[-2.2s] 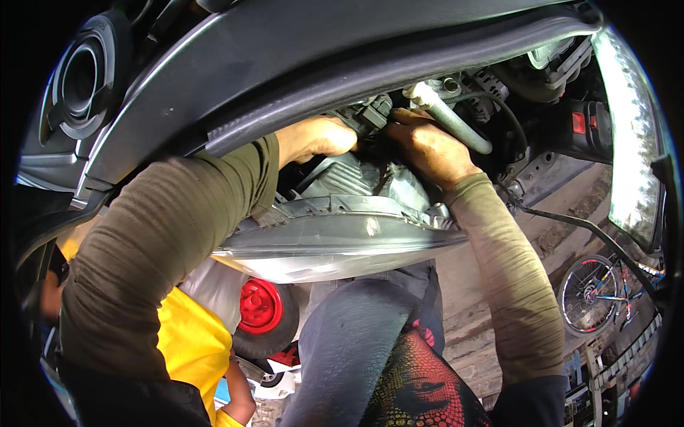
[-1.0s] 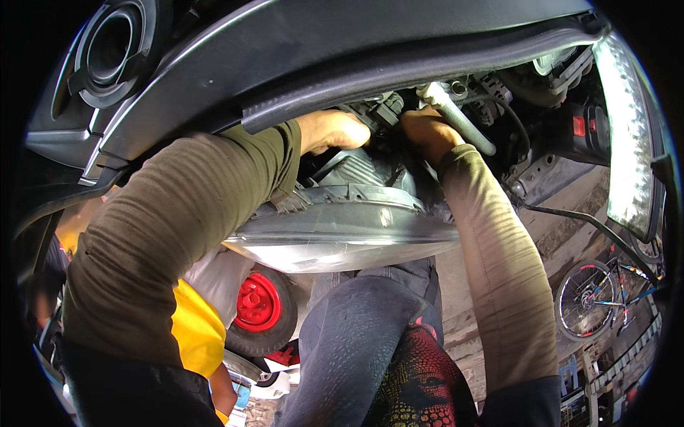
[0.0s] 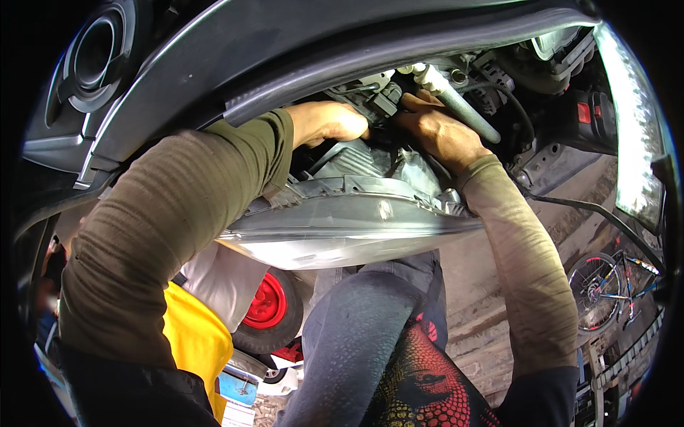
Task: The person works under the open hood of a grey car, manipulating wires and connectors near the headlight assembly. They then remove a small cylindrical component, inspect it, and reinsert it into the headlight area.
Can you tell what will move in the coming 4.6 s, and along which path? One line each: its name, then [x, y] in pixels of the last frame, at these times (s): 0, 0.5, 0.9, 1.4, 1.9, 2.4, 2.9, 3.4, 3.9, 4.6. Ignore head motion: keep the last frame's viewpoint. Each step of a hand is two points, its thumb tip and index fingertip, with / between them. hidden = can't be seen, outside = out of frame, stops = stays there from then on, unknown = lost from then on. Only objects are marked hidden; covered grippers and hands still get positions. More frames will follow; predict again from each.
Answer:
right hand: [413, 128]/[398, 122] [398, 117]/[393, 121] [414, 111]/[417, 107] [411, 124]/[397, 115] [408, 119]/[411, 115] [417, 121]/[413, 106] [404, 130]/[388, 126] [397, 117]/[395, 111] [398, 131]/[397, 112] [411, 127]/[390, 118]

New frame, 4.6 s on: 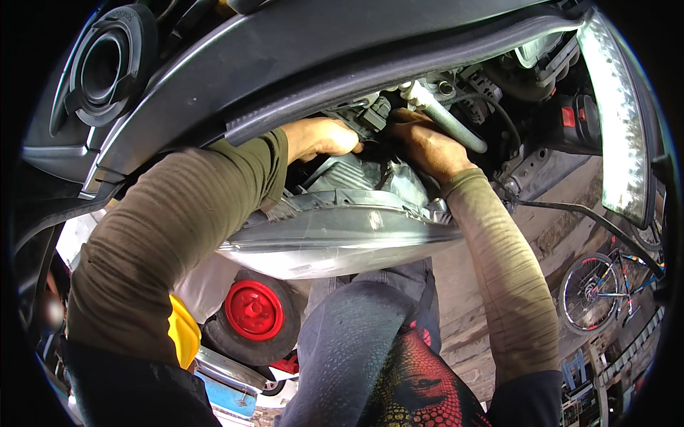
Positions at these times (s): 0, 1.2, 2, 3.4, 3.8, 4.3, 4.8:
right hand: [403, 139]/[383, 131] [393, 124]/[389, 120] [402, 140]/[390, 133] [403, 140]/[389, 131] [398, 135]/[392, 130] [387, 131]/[386, 129] [392, 138]/[378, 130]

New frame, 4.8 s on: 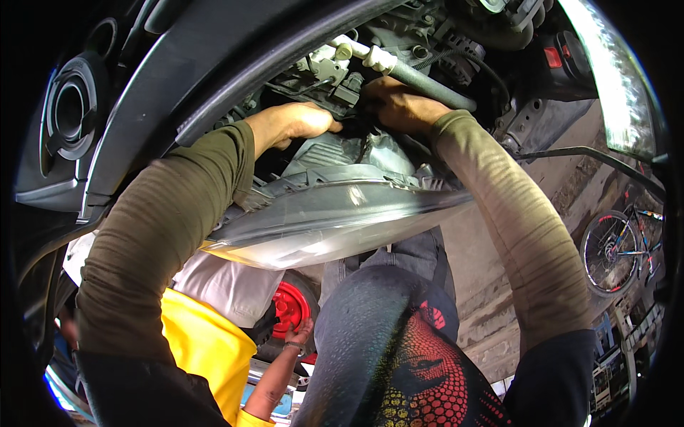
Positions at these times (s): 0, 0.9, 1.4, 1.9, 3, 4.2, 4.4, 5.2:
black connector with blue, white and red wires: hidden hidden hidden hidden hidden [333, 130] [341, 130] [366, 103]
left hand: [345, 126]/[329, 120] [346, 127]/[331, 123] [343, 128]/[330, 121] [342, 128]/[329, 124] [322, 125]/[314, 123] [325, 125]/[327, 121] [331, 122]/[337, 116] [382, 71]/[375, 92]
right hand: [375, 112]/[360, 107] [384, 110]/[373, 108] [385, 101]/[384, 96] [387, 100]/[388, 96] [367, 104]/[368, 100] [353, 133]/[352, 121] [356, 128]/[357, 119] [376, 113]/[380, 114]

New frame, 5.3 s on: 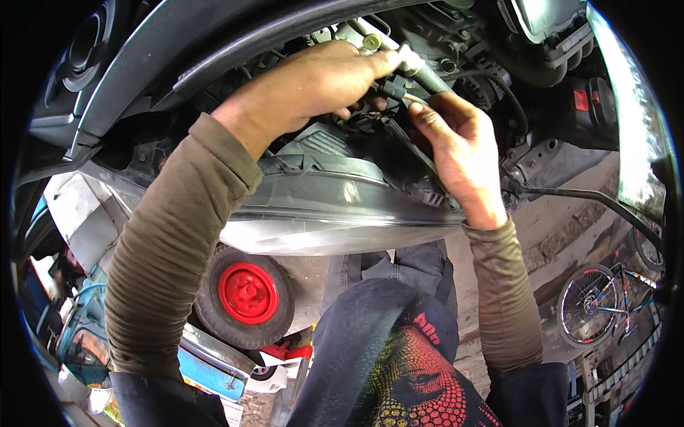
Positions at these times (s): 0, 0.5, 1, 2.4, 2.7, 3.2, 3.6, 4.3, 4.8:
black connector with blue, white and red wires: [398, 93] [428, 110] [416, 99] [355, 149] [346, 142] [354, 135] [354, 135] [357, 113] [353, 116]
left hand: [401, 65]/[388, 90] [392, 107]/[396, 90] [403, 116]/[391, 111] [336, 140]/[346, 137] [319, 128]/[342, 127] [331, 128]/[332, 136] [333, 132]/[333, 131] [342, 111]/[342, 128] [344, 106]/[341, 122]
right hand: [410, 111]/[411, 115] [467, 142]/[467, 127] [459, 141]/[460, 122] [364, 131]/[357, 128] [364, 129]/[354, 123] [365, 136]/[354, 132] [360, 128]/[354, 126] [360, 118]/[353, 120] [372, 120]/[367, 113]

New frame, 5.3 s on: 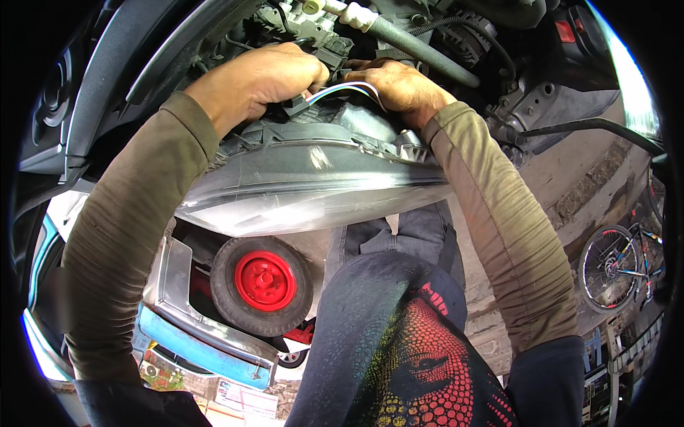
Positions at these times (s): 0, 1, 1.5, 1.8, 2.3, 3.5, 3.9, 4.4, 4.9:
black connector with blue, white and red wires: [327, 91] [350, 108] hidden hidden hidden hidden hidden hidden hidden
roll of black electrical tape: hidden hidden hidden hidden hidden hidden hidden [482, 272] [382, 313]
left hand: [326, 82]/[322, 100] [348, 101]/[344, 106] [403, 106]/[388, 96] [431, 140]/[407, 107] [409, 223]/[417, 180] unknown
right hand: [347, 90]/[331, 85] [343, 84]/[350, 85] [355, 96]/[358, 92] [354, 94]/[358, 93] [360, 97]/[355, 97] [346, 76]/[359, 71] [399, 87]/[402, 73] [473, 276]/[482, 242] [390, 320]/[378, 311]

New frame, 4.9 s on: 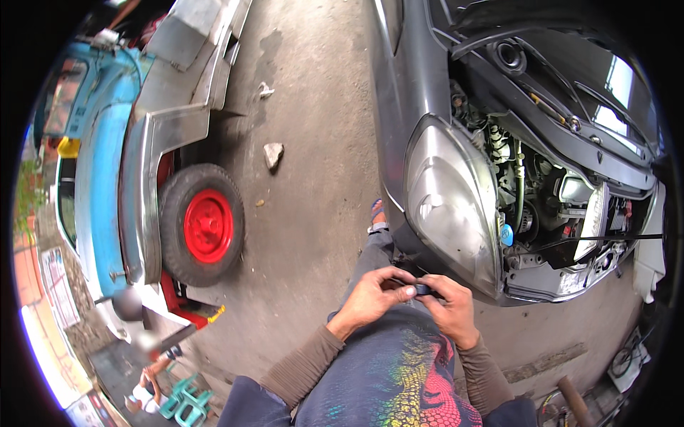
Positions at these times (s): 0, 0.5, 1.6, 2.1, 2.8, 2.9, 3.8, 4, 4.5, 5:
roll of black electrical tape: [421, 288] [361, 287] [394, 286] [383, 282] [342, 271] [360, 277] [498, 281] [500, 271] [510, 262] [512, 260]
left hand: [410, 293]/[414, 282] [351, 290]/[349, 277] [362, 208]/[359, 210] [359, 222]/[357, 221] [318, 261]/[327, 252] [341, 268]/[349, 257] [488, 263]/[499, 254] [489, 251]/[501, 242] [493, 220]/[511, 206] [497, 237]/[494, 236]
right hand: [424, 296]/[425, 282] [368, 297]/[364, 282] [397, 292]/[394, 284] [385, 290]/[386, 280] [343, 287]/[350, 274] [360, 295]/[367, 282] [496, 302]/[513, 285] [494, 291]/[515, 274] [497, 280]/[519, 265] [510, 284]/[528, 266]

